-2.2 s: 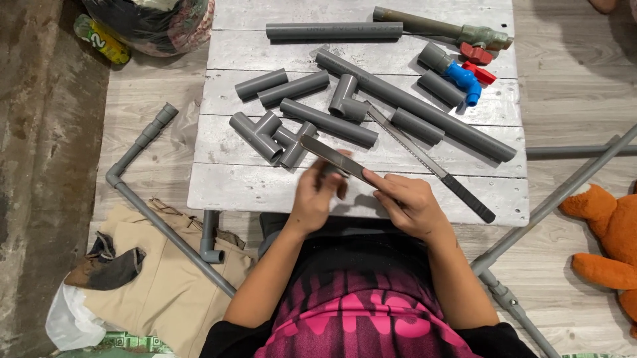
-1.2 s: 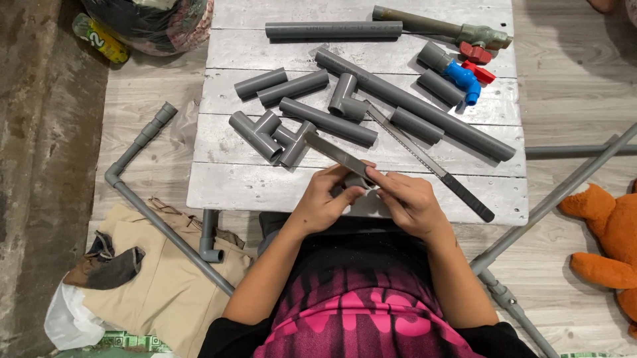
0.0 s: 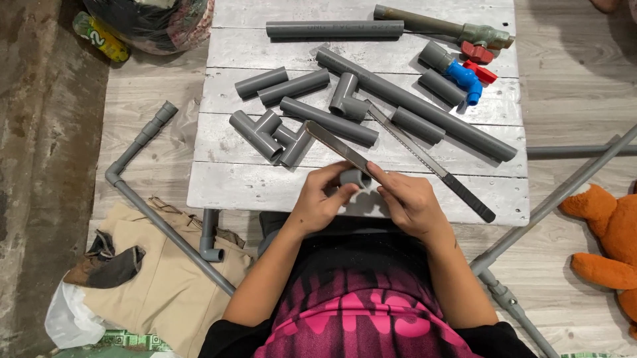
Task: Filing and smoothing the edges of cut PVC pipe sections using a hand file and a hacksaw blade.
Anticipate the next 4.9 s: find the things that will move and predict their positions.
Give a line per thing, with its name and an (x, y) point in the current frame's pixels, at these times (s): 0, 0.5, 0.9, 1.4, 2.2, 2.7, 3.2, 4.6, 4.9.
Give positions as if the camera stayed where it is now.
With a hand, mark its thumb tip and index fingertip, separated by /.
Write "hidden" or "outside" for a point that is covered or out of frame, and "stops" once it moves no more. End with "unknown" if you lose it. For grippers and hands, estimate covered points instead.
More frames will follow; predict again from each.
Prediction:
short gray PVC pipe piece: (352, 179) (334, 169) (330, 167) (354, 173) (348, 173) (334, 162) (356, 175) (363, 180) (360, 181)
left hand: (358, 183)/(363, 168) (342, 168)/(348, 154) (337, 166)/(342, 148) (367, 177)/(368, 162) (367, 176)/(367, 171) (342, 167)/(345, 150) (371, 179)/(372, 164) (377, 185)/(376, 166) (374, 187)/(374, 175)

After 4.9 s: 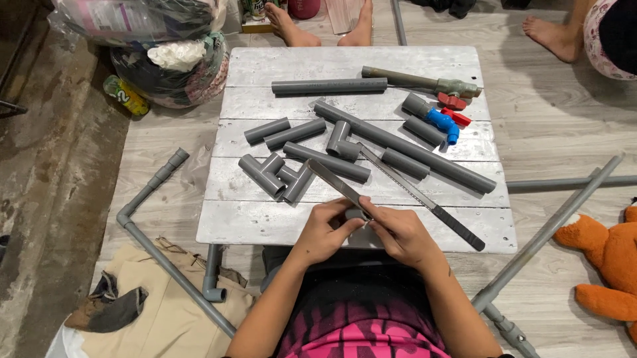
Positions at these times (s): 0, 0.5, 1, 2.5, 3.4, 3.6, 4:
short gray PVC pipe piece: (355, 214) (346, 208) (331, 197) (354, 213) (327, 199) (349, 209) (344, 207)
left hand: (368, 219)/(367, 208) (357, 213)/(358, 201) (341, 199)/(343, 187) (367, 214)/(371, 201) (334, 201)/(340, 184) (359, 211)/(364, 199) (356, 209)/(361, 192)

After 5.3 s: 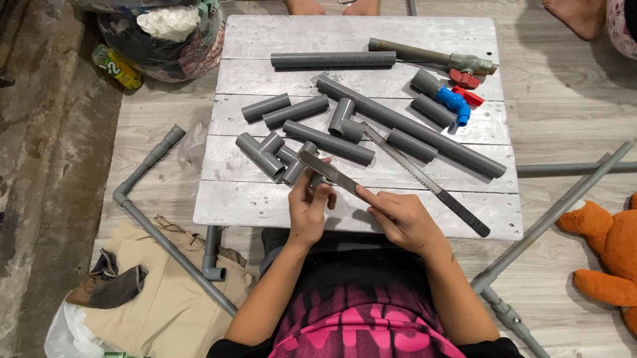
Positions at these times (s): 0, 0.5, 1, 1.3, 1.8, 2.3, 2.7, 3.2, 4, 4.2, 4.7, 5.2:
flat hand file: (338, 178) (342, 176) (346, 175) (344, 175) (346, 173) (341, 173) (339, 172) (347, 170) (348, 169) (346, 169) (347, 170) (341, 171)
short gray PVC pipe piece: (321, 181) (343, 191) (356, 198) (351, 195) (349, 189) (332, 182) (330, 182) (355, 191) (355, 191) (354, 191) (358, 196) (335, 182)
left hand: (327, 181)/(333, 164) (355, 190)/(359, 188) (372, 198)/(373, 187) (365, 199)/(366, 196) (360, 188)/(366, 181) (339, 182)/(347, 165) (337, 180)/(346, 167) (368, 193)/(371, 184) (371, 191)/(368, 201) (363, 188)/(366, 186) (375, 193)/(370, 202) (340, 180)/(351, 173)
right hand: (371, 207)/(356, 188) (372, 206)/(357, 187) (375, 205)/(361, 183) (373, 205)/(360, 184) (373, 203)/(358, 180) (372, 204)/(357, 182) (373, 204)/(357, 184) (375, 203)/(362, 178) (375, 202)/(364, 177) (375, 204)/(363, 181) stops

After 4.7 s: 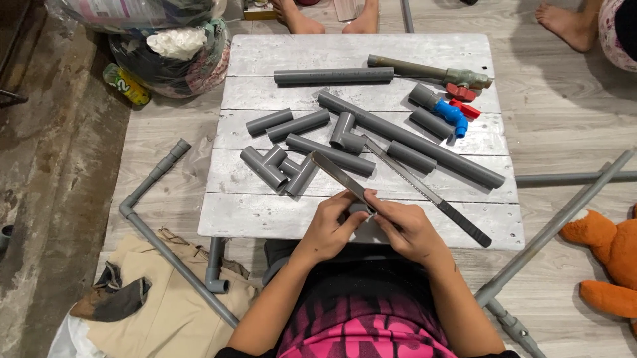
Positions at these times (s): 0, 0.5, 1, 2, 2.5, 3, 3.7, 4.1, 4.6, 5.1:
short gray PVC pipe piece: (359, 208) (336, 194) (352, 201) (338, 193) (359, 205) (344, 197) (347, 199) (354, 204) (351, 202) (346, 200)
left hand: (375, 205)/(371, 213) (342, 193)/(352, 185) (366, 200)/(368, 194) (345, 191)/(355, 187) (371, 202)/(375, 193) (352, 197)/(359, 182) (357, 200)/(362, 188) (362, 207)/(367, 191) (358, 204)/(367, 190) (354, 197)/(359, 188)

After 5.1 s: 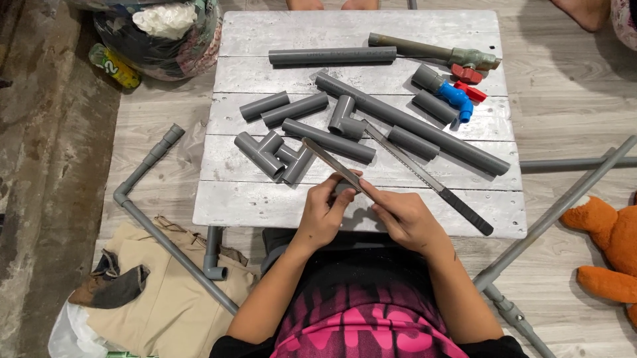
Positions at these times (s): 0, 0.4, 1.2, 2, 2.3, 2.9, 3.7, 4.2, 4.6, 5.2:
flat hand file: (342, 171) (338, 171) (343, 170) (357, 168) stops
short gray PVC pipe piece: (344, 188) (332, 179) (335, 179) (349, 187) (349, 190) (342, 186) (343, 181) (340, 181) (344, 189) (347, 195)
hacksaw blade with black handle: (427, 177) (427, 177) (427, 177) (427, 177) (427, 177) (423, 175) (422, 186) (432, 172) (345, 193) (338, 195)
left hand: (353, 185)/(358, 175) (344, 180)/(351, 174) (336, 176)/(348, 168) (365, 195)/(352, 175) (367, 196)/(355, 178) (352, 188)/(352, 176) (351, 188)/(348, 180) (353, 188)/(347, 167) (362, 196)/(352, 172) (364, 198)/(358, 175)
right hand: (376, 205)/(362, 182) (374, 205)/(359, 182) (380, 201)/(368, 179) (370, 201)/(368, 170) (365, 214)/(359, 183) (448, 207)/(452, 188) (459, 224)/(465, 223) (473, 224)/(481, 214) (396, 221)/(379, 204) (383, 219)/(370, 204)

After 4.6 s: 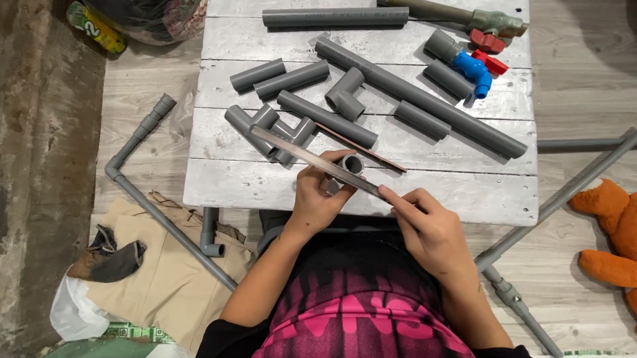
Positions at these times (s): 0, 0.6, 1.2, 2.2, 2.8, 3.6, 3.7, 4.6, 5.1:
short gray PVC pipe piece: (344, 171) (347, 178) (349, 180) (351, 178) (357, 182) (348, 181) (347, 182) (353, 183) (354, 183)
hacksaw blade with black handle: (345, 176) (337, 179) (333, 179) (330, 186) stops
left hand: (363, 179)/(353, 153) (365, 182)/(360, 156) (367, 180)/(365, 160) (360, 185)/(361, 162) (360, 192)/(369, 169) (355, 192)/(360, 168) (352, 189)/(357, 167) (361, 191)/(367, 168) (362, 191)/(367, 168)
right hand: (399, 207)/(381, 189) (386, 205)/(371, 189) (383, 205)/(368, 190) (383, 205)/(369, 194) stops

